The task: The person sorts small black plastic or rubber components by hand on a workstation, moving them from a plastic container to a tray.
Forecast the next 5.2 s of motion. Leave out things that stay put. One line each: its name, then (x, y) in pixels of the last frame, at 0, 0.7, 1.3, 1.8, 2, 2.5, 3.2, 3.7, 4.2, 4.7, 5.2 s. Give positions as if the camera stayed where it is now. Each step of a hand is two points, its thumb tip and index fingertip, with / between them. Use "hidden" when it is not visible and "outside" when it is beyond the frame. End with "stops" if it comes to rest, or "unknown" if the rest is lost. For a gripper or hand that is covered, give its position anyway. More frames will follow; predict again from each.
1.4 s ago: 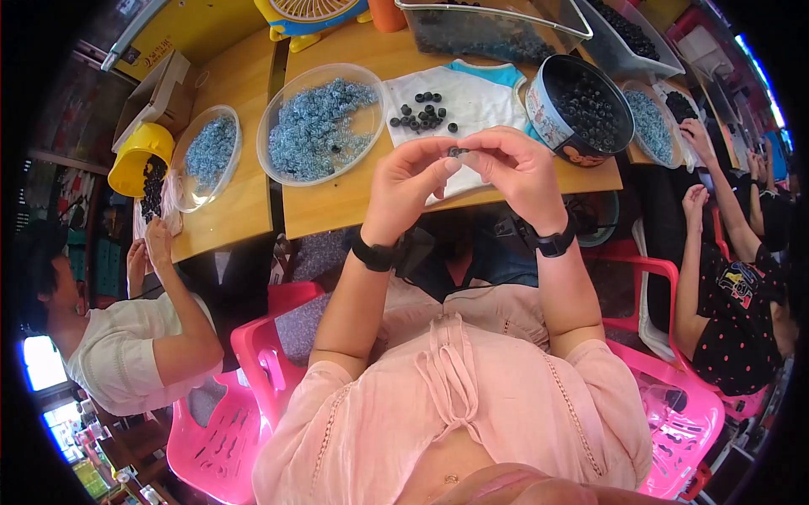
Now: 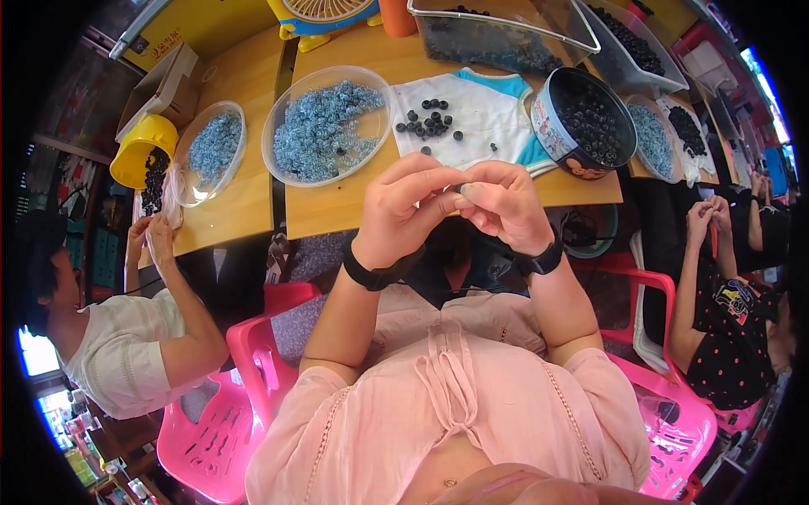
black round cap: (458, 135) (458, 135) (453, 138) (411, 135) (404, 133) (415, 137) (440, 145) (460, 159) (468, 166) (465, 162) (469, 169)
left hand: (462, 199)/(463, 177) (397, 141)/(406, 136) (429, 157)/(430, 147) (420, 149)/(417, 134) (412, 145)/(409, 132) (422, 147)/(422, 138) (441, 159)/(443, 148) (459, 176)/(460, 156) (465, 182)/(469, 161) (461, 176)/(463, 155) (466, 182)/(469, 160)
right hand: (467, 184)/(454, 190) (577, 122)/(585, 108) (461, 143)/(465, 138) (440, 160)/(438, 158) (439, 173)/(431, 168) (489, 155)/(480, 149) (501, 159)/(495, 153) (473, 171)/(469, 162) (476, 166)/(475, 161) (475, 168)/(472, 160) (483, 170)/(478, 160)

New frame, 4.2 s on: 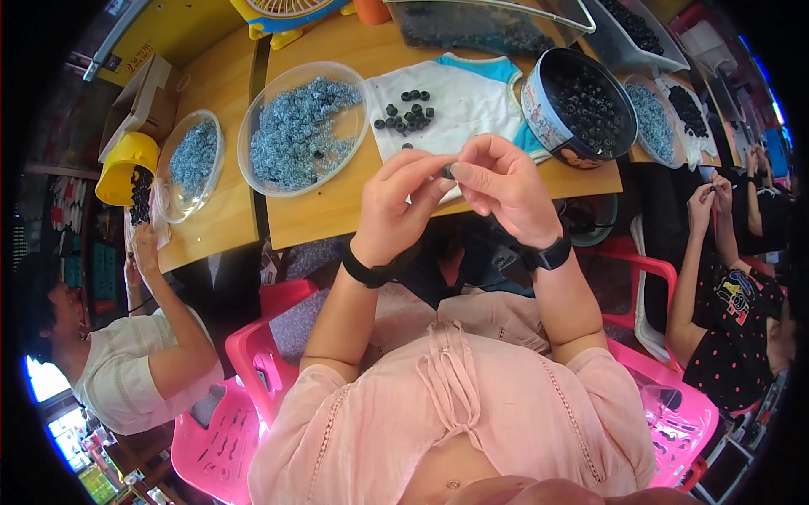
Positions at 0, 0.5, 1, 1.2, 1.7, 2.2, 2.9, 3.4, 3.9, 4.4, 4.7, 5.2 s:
black round cap: (449, 170) (444, 168) (446, 182) (448, 185) (451, 188) (425, 159) (433, 162) (443, 176) (439, 178) (450, 186) (442, 178) (439, 176)
tiny black insert: (479, 140) (479, 140) (479, 140) (479, 140) (479, 140) (479, 140) (468, 144) (458, 164) hidden hidden hidden hidden
left hand: (450, 181)/(453, 159) (446, 175)/(447, 153) (450, 183)/(452, 160) (452, 186)/(454, 163) (454, 190)/(457, 166) (429, 166)/(428, 144) (440, 170)/(437, 150) (450, 177)/(449, 153) (449, 178)/(449, 152) (454, 186)/(457, 162) (446, 178)/(445, 153) (443, 178)/(444, 154)
right hand: (461, 165)/(460, 159) (461, 167)/(457, 157) (469, 170)/(463, 159) (465, 178)/(462, 163) (464, 169)/(454, 172) (502, 131)/(496, 124) (474, 148)/(469, 144) (471, 157)/(460, 157) (471, 152)/(457, 161) (471, 162)/(462, 181) (467, 154)/(457, 170) (460, 169)/(454, 158)

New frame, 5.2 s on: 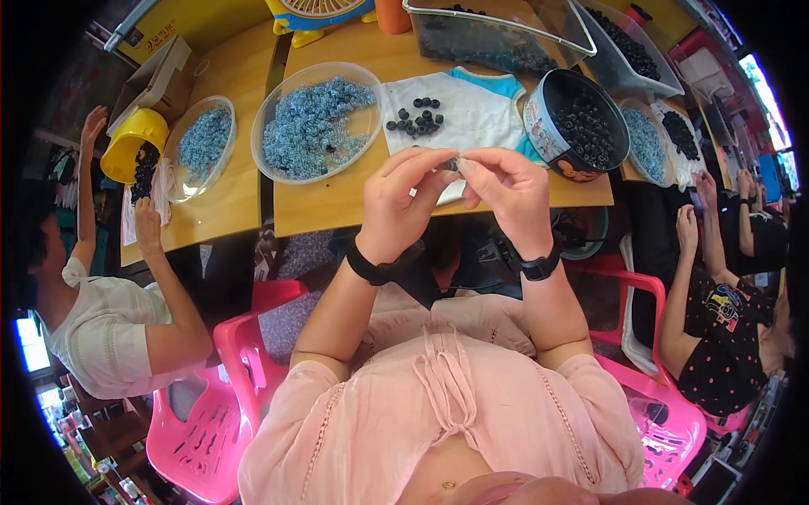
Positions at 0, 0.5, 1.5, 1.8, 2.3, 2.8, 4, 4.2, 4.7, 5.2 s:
black round cap: (453, 164) (458, 168) (462, 171) (464, 170) (466, 178) (466, 175) (464, 191) (490, 172) hidden hidden
left hand: (449, 177)/(452, 154) (456, 181)/(458, 159) (460, 186)/(461, 162) (460, 186)/(461, 163) (464, 189)/(465, 168) (462, 188)/(465, 166) (466, 200)/(471, 175) (452, 182)/(457, 157) (370, 131)/(381, 121) (402, 139)/(398, 117)
right hand: (466, 169)/(461, 158) (477, 172)/(473, 157) (481, 175)/(475, 161) (481, 175)/(477, 158) (486, 180)/(479, 165) (484, 181)/(479, 164) (476, 183)/(471, 189) (501, 167)/(493, 168) (457, 100)/(457, 94) (415, 105)/(413, 114)

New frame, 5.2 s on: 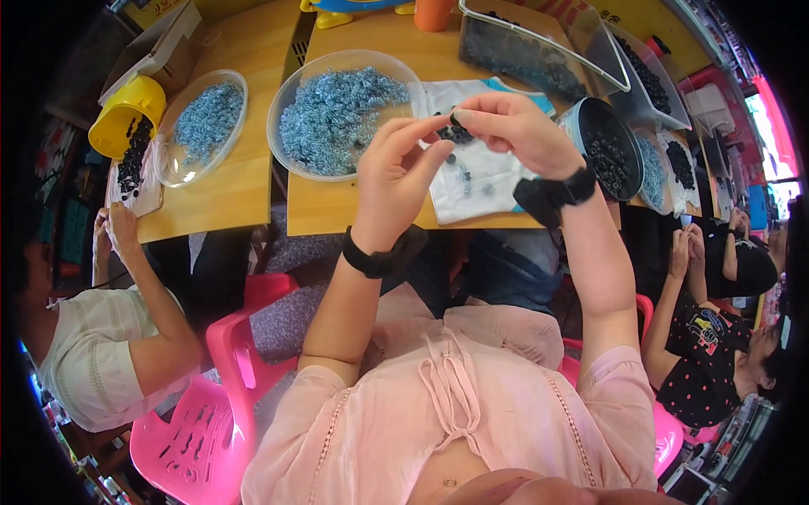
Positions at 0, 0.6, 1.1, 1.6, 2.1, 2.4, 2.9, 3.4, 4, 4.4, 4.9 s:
black round cap: (454, 119) (451, 140) (456, 145) (480, 161) (460, 146) (458, 145) (468, 160) (481, 170) (487, 178) stops
translucent blue plastic piece: hidden (458, 162) (472, 143) (481, 161) (460, 146) (458, 145) (469, 161) (481, 170) hidden hidden hidden
left hand: (446, 148)/(446, 125) (455, 154)/(452, 134) (458, 160)/(458, 138) (477, 174)/(477, 154) (460, 162)/(460, 138) (458, 159)/(458, 137) (470, 171)/(470, 154) (478, 181)/(480, 164) (485, 189)/(490, 170) stops
right hand: (463, 115)/(455, 123) (470, 168)/(463, 167) (483, 147)/(479, 146) (496, 163)/(487, 153) (480, 170)/(478, 167) (476, 178)/(475, 173) (499, 166)/(496, 159) (501, 175)/(492, 167) (498, 181)/(493, 174) (503, 181)/(494, 174) (504, 181)/(499, 174)

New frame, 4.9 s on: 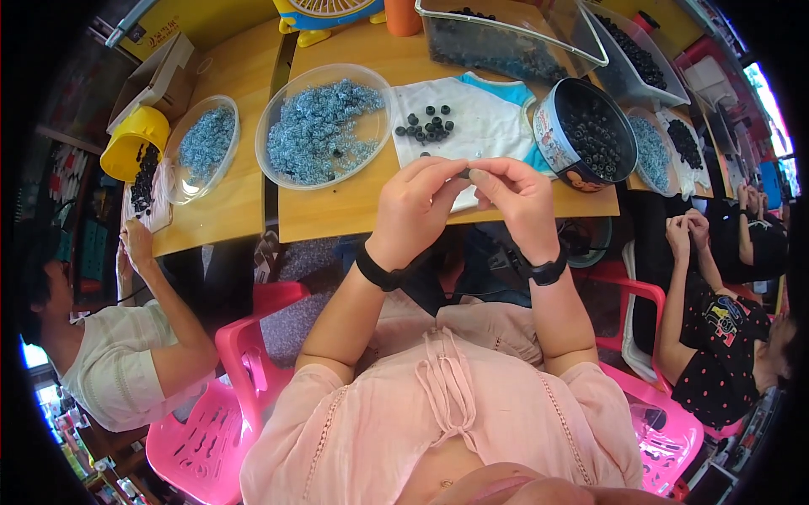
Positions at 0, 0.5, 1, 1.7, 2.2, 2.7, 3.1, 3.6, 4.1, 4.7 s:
black round cap: (465, 173) (485, 204) hidden hidden hidden hidden hidden hidden hidden hidden
clump of translucent blue plastic pieces: hidden hidden (465, 184) (466, 173) (488, 172) (475, 178) stops
left hand: (461, 183)/(466, 166) (479, 211)/(489, 188) (430, 162)/(428, 142) (461, 169)/(460, 171) (476, 182)/(471, 179) (460, 176)/(464, 190) (466, 178)/(459, 183) (454, 171)/(448, 193) (455, 167)/(455, 184) (460, 173)/(460, 191)
right hand: (479, 174)/(475, 167) (492, 196)/(483, 198) (578, 135)/(583, 115) (474, 175)/(473, 164) (489, 162)/(477, 191) (477, 170)/(473, 182) (474, 168)/(466, 184) (472, 175)/(474, 183) (476, 171)/(476, 188) (477, 171)/(477, 191)

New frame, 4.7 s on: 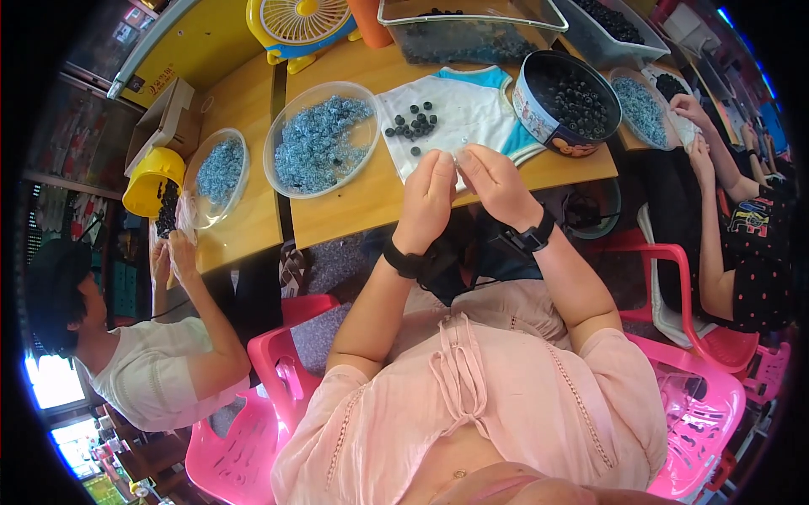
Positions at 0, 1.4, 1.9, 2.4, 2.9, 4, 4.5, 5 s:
clump of translucent blue plastic pieces: hidden (473, 148) (461, 149) (459, 156) (454, 162) hidden hidden hidden
left hand: (447, 159)/(451, 176) (442, 137)/(433, 132) (455, 152)/(453, 152) (455, 165)/(451, 160) (437, 160)/(443, 183) (418, 146)/(414, 140) (431, 120)/(428, 115) (424, 149)/(427, 138)
right hand: (461, 154)/(466, 173) (481, 151)/(480, 143) (472, 152)/(470, 144) (464, 145)/(464, 171) (460, 160)/(465, 170) (472, 147)/(467, 132) (481, 138)/(478, 130) (482, 135)/(478, 132)

